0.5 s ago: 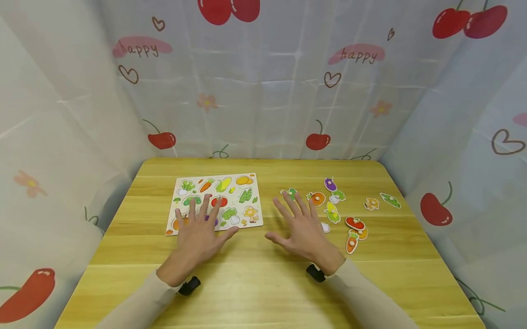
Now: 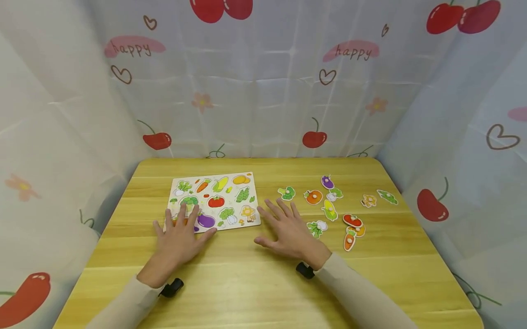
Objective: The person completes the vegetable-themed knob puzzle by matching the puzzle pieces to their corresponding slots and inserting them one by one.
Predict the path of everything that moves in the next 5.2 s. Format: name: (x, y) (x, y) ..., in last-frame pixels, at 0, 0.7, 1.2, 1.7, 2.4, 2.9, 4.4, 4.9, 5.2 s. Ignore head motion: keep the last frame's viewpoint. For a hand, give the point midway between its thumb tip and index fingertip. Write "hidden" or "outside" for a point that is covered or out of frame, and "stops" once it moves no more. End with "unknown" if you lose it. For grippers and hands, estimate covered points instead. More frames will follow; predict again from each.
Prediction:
vegetable puzzle board: (213, 201) (214, 202) (216, 205) (223, 208) (233, 211) (243, 214) (255, 217) stops
broccoli puzzle piece: (287, 193) (287, 193) (287, 193) (287, 193) (287, 193) (293, 194) (304, 193) stops
left hand: (209, 217) (202, 220) (205, 222) (210, 224) (219, 229) (226, 232) stops
right hand: (259, 223) (252, 232) (257, 233) (264, 236) (276, 237) (285, 239) (301, 238) (312, 227) (320, 220)

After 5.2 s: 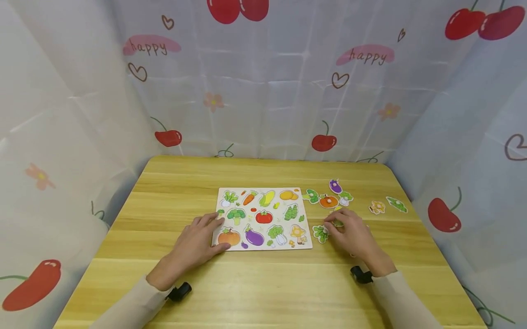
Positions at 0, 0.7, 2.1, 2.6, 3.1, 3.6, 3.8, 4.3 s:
white radish puzzle piece: (323, 232) (323, 233) (310, 215) (298, 211) (285, 207) (269, 201) (262, 200) (249, 197)
right hand: (327, 224) (326, 232) (312, 215) (300, 213) (288, 207) (271, 202) (265, 201) (249, 199)

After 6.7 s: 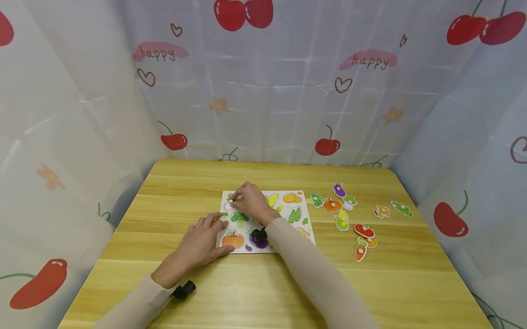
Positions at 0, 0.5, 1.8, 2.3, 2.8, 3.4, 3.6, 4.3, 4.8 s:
right hand: (233, 203) (244, 200) (288, 204) (310, 207) (341, 212) (360, 230) (362, 236) (359, 245) (359, 253)

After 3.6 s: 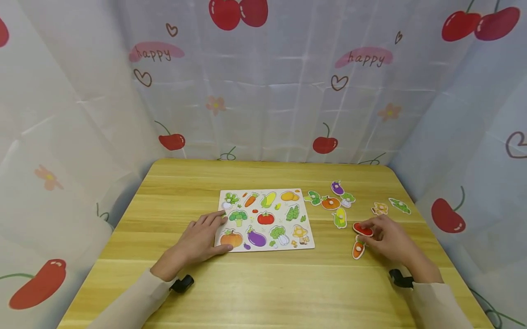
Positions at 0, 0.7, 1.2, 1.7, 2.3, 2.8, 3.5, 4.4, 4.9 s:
carrot puzzle piece: (358, 248) (357, 249) (358, 248) (352, 242) (334, 226) (318, 215) (291, 204) (261, 196) (250, 199)
right hand: (360, 234) (356, 242) (357, 250) (352, 244) (335, 229) (319, 217) (293, 206) (261, 198) (251, 198)

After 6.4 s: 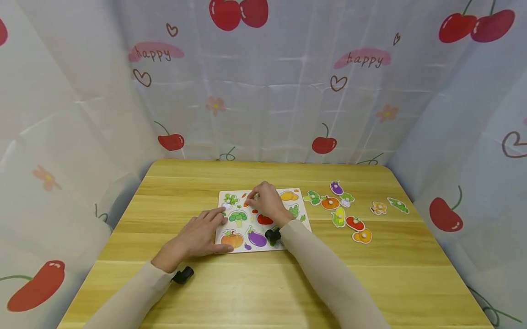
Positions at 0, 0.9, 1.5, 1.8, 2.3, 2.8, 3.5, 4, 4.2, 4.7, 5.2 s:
right hand: (249, 202) (250, 201) (256, 199) (262, 198) (275, 198) (290, 199) (318, 204) (333, 212) (335, 215) (339, 217) (341, 217)

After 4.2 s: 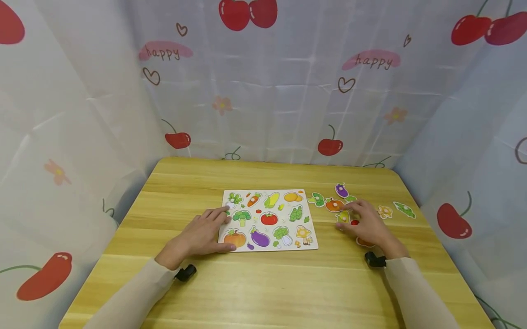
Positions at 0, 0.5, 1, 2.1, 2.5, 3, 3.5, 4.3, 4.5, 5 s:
corn puzzle piece: (343, 219) (342, 220) (343, 220) (337, 217) (333, 215) (326, 214) (320, 211) (306, 206) (302, 204) (292, 203)
right hand: (340, 218) (344, 220) (345, 220) (340, 215) (336, 214) (330, 212) (324, 210) (310, 205) (306, 204) (296, 202)

